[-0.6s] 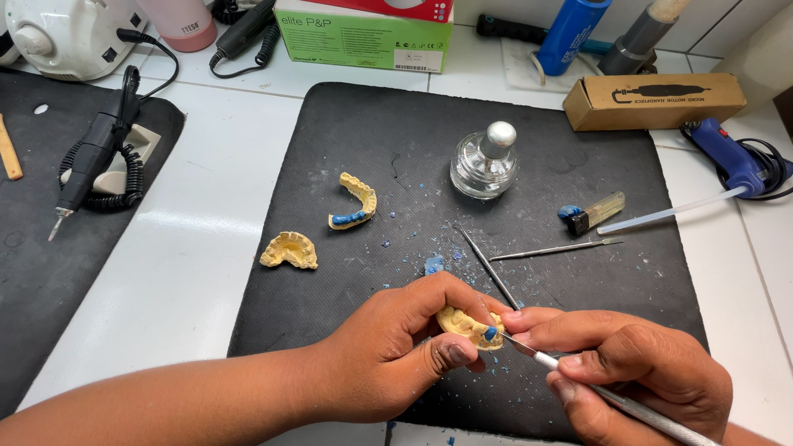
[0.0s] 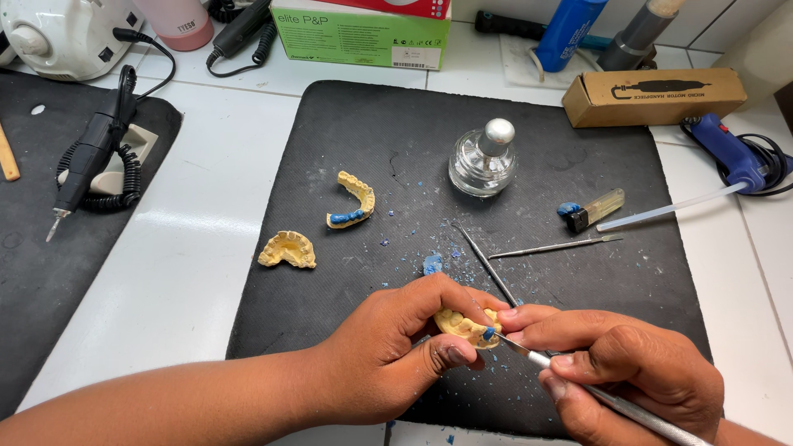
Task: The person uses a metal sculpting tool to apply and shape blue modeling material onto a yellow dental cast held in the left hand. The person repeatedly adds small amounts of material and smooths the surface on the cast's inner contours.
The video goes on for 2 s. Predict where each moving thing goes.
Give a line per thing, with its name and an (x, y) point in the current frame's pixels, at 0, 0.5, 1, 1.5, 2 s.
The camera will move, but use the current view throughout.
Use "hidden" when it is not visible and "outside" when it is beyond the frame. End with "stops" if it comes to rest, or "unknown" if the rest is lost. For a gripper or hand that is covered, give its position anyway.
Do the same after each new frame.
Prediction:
metal sculpting knife: (601, 394) (617, 398) (616, 397) (612, 400) (609, 400)

